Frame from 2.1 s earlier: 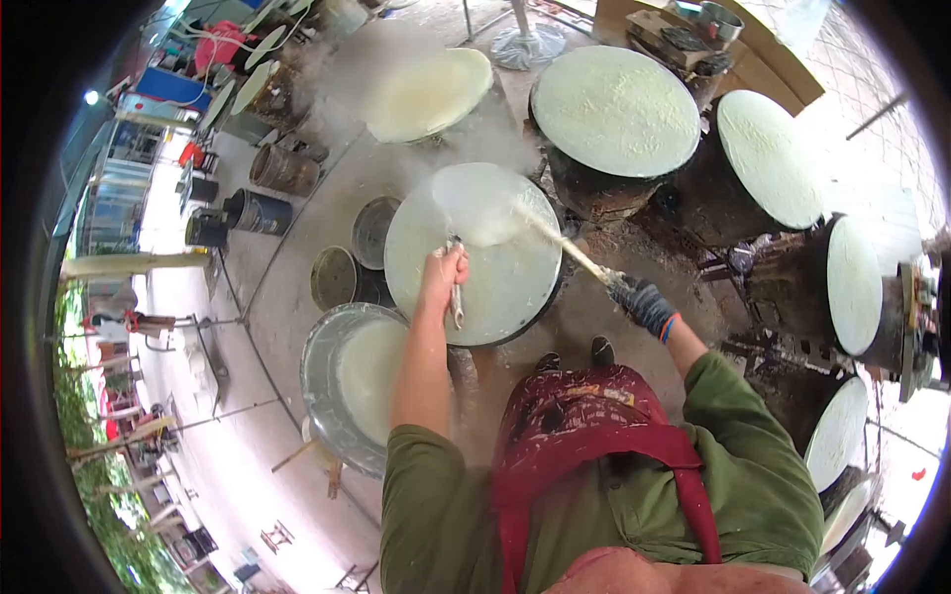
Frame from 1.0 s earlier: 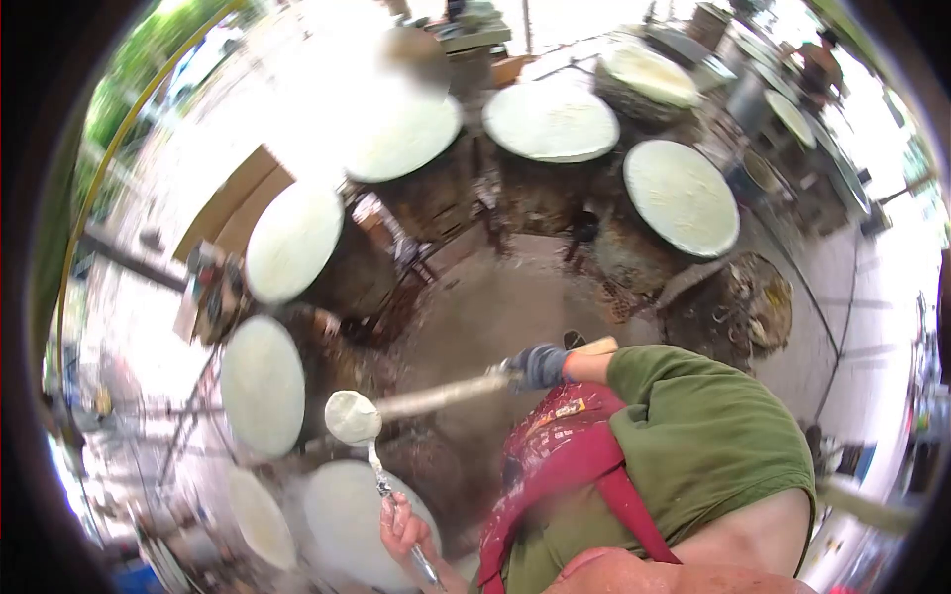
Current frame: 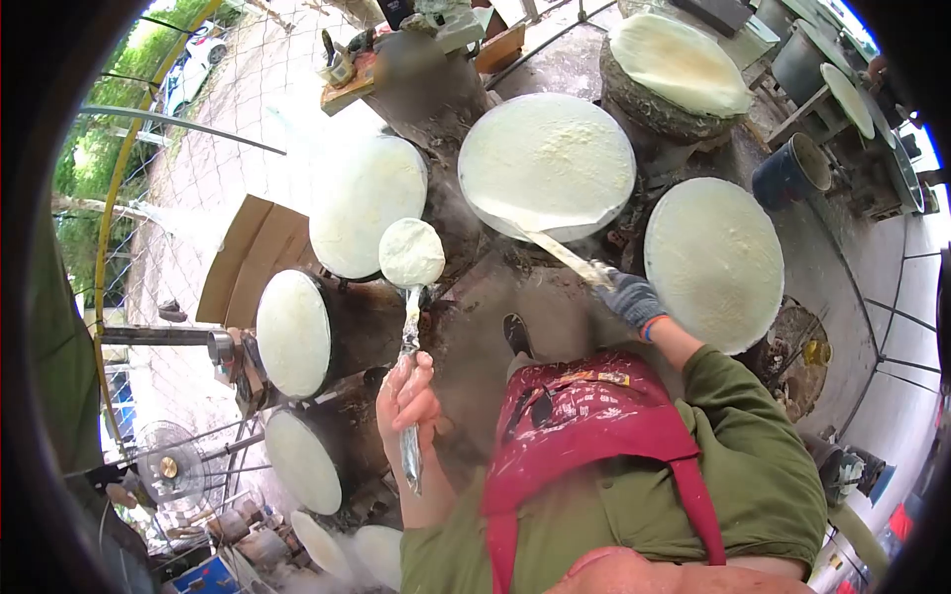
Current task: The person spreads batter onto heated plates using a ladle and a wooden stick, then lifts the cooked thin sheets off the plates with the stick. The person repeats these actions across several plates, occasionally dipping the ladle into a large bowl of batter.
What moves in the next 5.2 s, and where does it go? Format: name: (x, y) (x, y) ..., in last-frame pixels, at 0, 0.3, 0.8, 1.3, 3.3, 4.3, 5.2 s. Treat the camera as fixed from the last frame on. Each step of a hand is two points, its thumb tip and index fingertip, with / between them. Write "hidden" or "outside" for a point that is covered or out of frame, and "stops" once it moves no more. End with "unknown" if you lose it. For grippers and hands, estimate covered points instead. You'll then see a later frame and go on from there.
metal ladle: (412, 319) (338, 274) (330, 221) (404, 139) (414, 142) (409, 189) (444, 165)
long wooden stick: (568, 258) (453, 235) (452, 105) hidden (573, 171) (551, 164) (573, 132)
thin round cooked sheet: (545, 165) (545, 167) (541, 150) (648, 17) (680, 66) stops
left hand: (396, 364)/(421, 360) (330, 309)/(351, 311) (318, 254)/(333, 257) (382, 172)/(406, 170) (416, 175)/(414, 182) (427, 220)/(427, 228) (447, 192)/(438, 197)
right hand: (593, 291)/(595, 270) (473, 253)/(479, 223) (510, 114)/(508, 100) outside (573, 207)/(579, 198) (598, 183)/(599, 186) (617, 166)/(615, 161)

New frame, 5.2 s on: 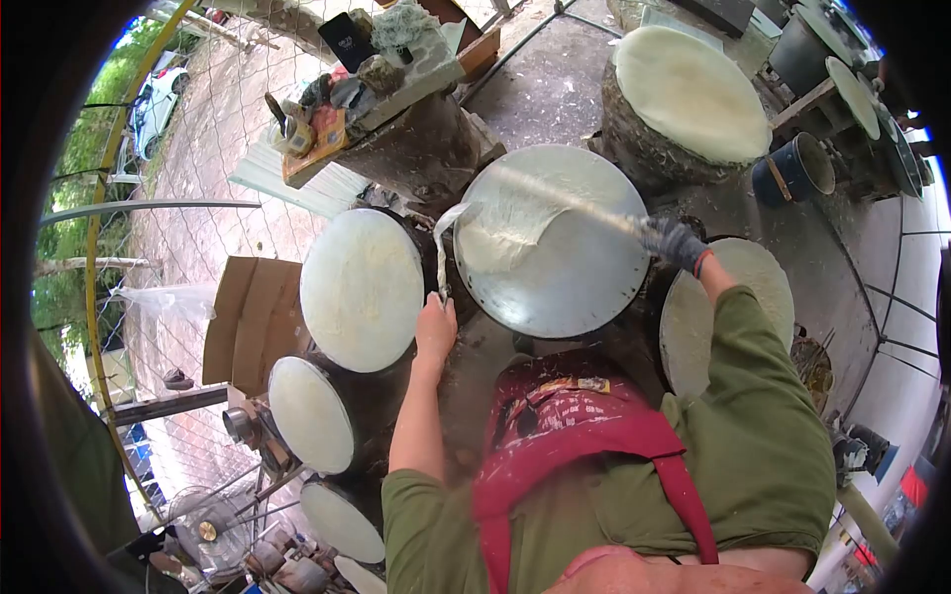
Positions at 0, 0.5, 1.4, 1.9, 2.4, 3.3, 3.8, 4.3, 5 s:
metal ladle: (441, 267) (487, 359) (369, 387) (422, 403) (442, 396) (473, 401) (542, 243) (503, 300) (484, 333)
long wooden stick: (582, 205) (579, 319) (532, 344) (620, 298) (629, 226) (613, 306) (633, 322) (589, 332) (630, 376)
left hand: (450, 302)/(440, 306) (475, 402)/(468, 400) (390, 419)/(390, 425) (449, 437)/(453, 441) (466, 434)/(470, 438) (497, 429)/(499, 432) (538, 266)/(539, 270) (512, 313)/(513, 314) (456, 346)/(477, 360)
right hand: (634, 249)/(631, 238) (634, 350)/(625, 335) (539, 360)/(550, 357) (631, 335)/(637, 334) (644, 249)/(656, 236) (634, 343)/(629, 350) (612, 367)/(616, 358) (595, 371)/(599, 356) (623, 425)/(640, 409)

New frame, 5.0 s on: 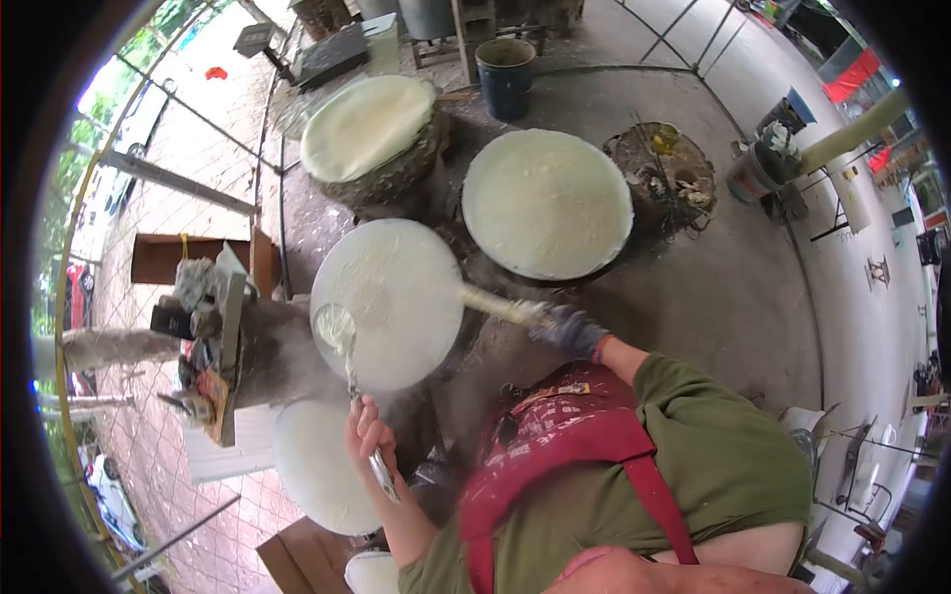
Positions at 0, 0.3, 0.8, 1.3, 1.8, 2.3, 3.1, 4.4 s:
metal ladle: (352, 382) (426, 327) (470, 323) (431, 390) (427, 461) (558, 486) (792, 516) (841, 475)
long wooden stick: (498, 306) (620, 158) (587, 141) (576, 96) (337, 25) (355, 177) (573, 463) (796, 444)
thin round cooked sheet: (545, 203) (545, 203) (545, 203) (542, 196) (465, 67) (355, 124) (366, 126) (366, 126)
left hand: (350, 408)/(365, 401) (421, 369)/(441, 355) (474, 363)/(493, 344) (439, 426)/(453, 407) (449, 484)/(454, 466) (574, 489)/(570, 475) (796, 506)/(790, 502) (848, 462)/(847, 460)
right hand: (540, 336)/(535, 314) (637, 215)/(647, 195) (616, 188)/(628, 164) (587, 148)/(596, 140) (379, 27)/(369, 16) (364, 147)/(355, 148) (618, 396)/(600, 405) (798, 388)/(788, 398)

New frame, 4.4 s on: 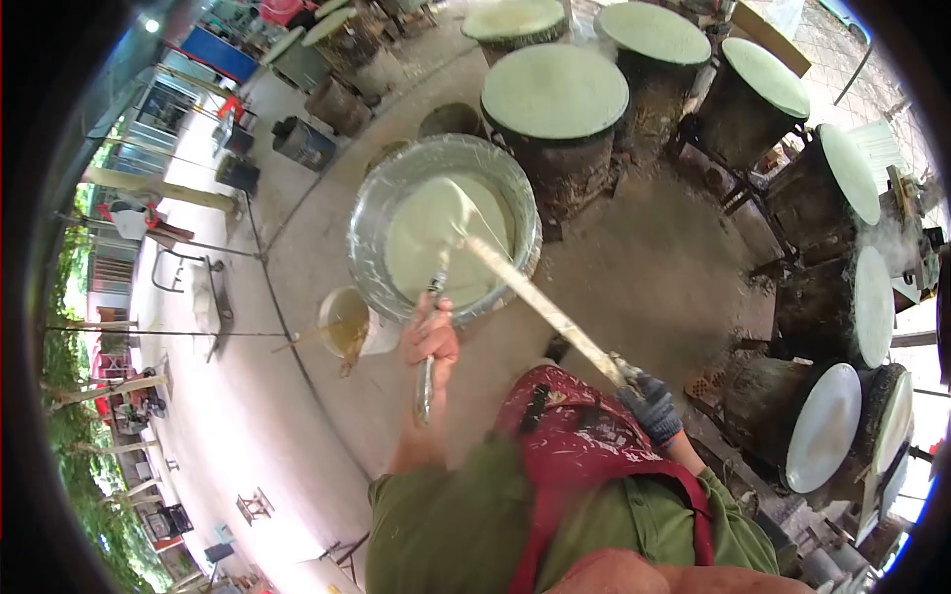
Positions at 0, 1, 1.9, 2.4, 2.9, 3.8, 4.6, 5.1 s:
metal ladle: (441, 270) (832, 393) (888, 411) (889, 358) (885, 351) (870, 347) (859, 373) (838, 393)
long wooden stick: (547, 309) (774, 485) (825, 474) (818, 469) (836, 438) (840, 455) (837, 447) (818, 461)
left hand: (425, 299)/(443, 302) (827, 378)/(821, 396) (869, 419)/(872, 410) (879, 362)/(875, 363) (873, 362)/(871, 363) (858, 360)/(856, 361) (850, 371)/(849, 362) (833, 377)/(832, 370)
right hand: (623, 390)/(625, 370) (725, 504)/(731, 504) (810, 467)/(802, 473) (806, 467)/(798, 468) (812, 466)/(809, 469) (815, 482)/(814, 479) (815, 484)/(811, 482) (809, 465)/(805, 453)

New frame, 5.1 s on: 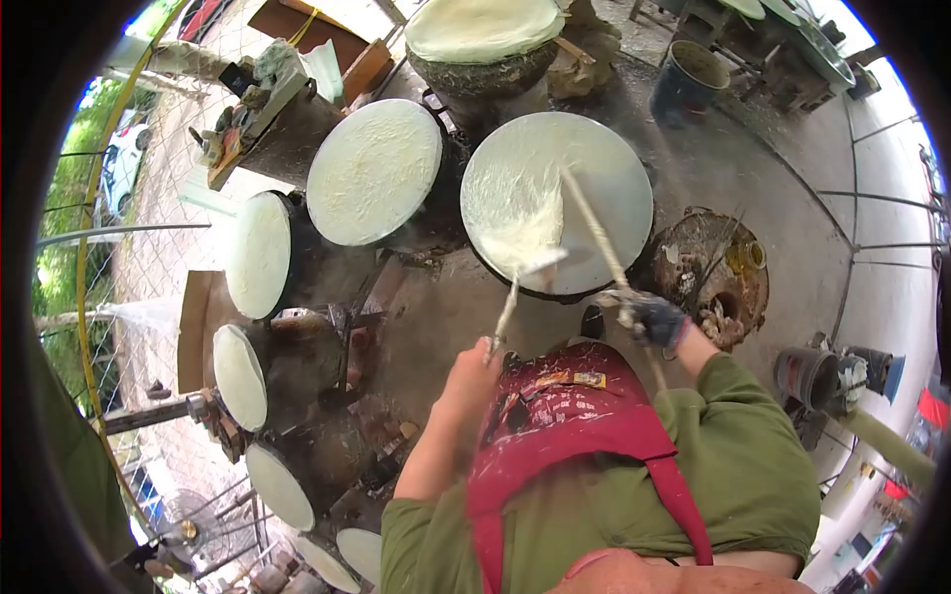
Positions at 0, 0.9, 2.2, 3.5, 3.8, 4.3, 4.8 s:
metal ladle: (508, 307) (380, 373) (489, 360) (542, 245) (499, 273) (256, 472) (253, 507)
long wooden stick: (609, 255) (562, 261) (648, 235) (601, 246) (588, 264) (460, 283) (233, 347)
left hand: (494, 353)/(487, 355) (409, 396)/(414, 404) (521, 386)/(525, 390) (537, 260)/(544, 265) (479, 316)/(506, 321) (271, 485)/(277, 481) (266, 523)/(263, 515)
right hand: (622, 296)/(605, 290) (579, 308)/(584, 311) (659, 259)/(665, 238) (634, 302)/(627, 312) (638, 301)/(637, 294) (512, 340)/(511, 327) (240, 361)/(242, 352)

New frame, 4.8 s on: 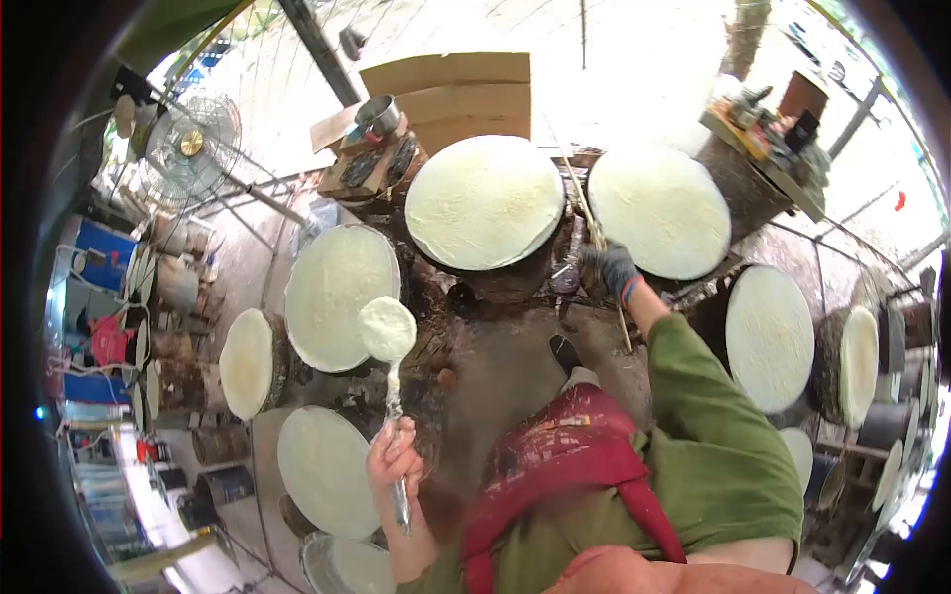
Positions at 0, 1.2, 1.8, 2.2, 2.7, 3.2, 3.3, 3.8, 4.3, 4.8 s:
metal ladle: (394, 389) (308, 533) (285, 556) (289, 554) (285, 568) (255, 415) (304, 351) (501, 158) (379, 179) (376, 200)
long wooden stick: (594, 230) (202, 232) (150, 357) (245, 411) (240, 438) (429, 290) (473, 262) (540, 165) (536, 178) (481, 176)
thin round cooked sheet: (484, 202) (314, 234) (197, 338) (243, 362) stops
left hand: (384, 427)/(405, 425) (321, 553)/(329, 541) (301, 573)/(299, 560) (303, 569)/(299, 554) (312, 587)/(306, 572) (276, 441)/(287, 440) (310, 379)/(324, 378) (507, 161)/(513, 172) (409, 199)/(407, 203) (389, 229)/(390, 234)
right hand: (582, 250)/(586, 243) (258, 217)/(247, 201) (152, 350)/(148, 349) (240, 392)/(236, 394) (269, 416)/(265, 405) (492, 337)/(488, 306) (533, 320)/(535, 287) (574, 208)/(579, 202) (544, 214)/(546, 214) (515, 198)/(517, 206)

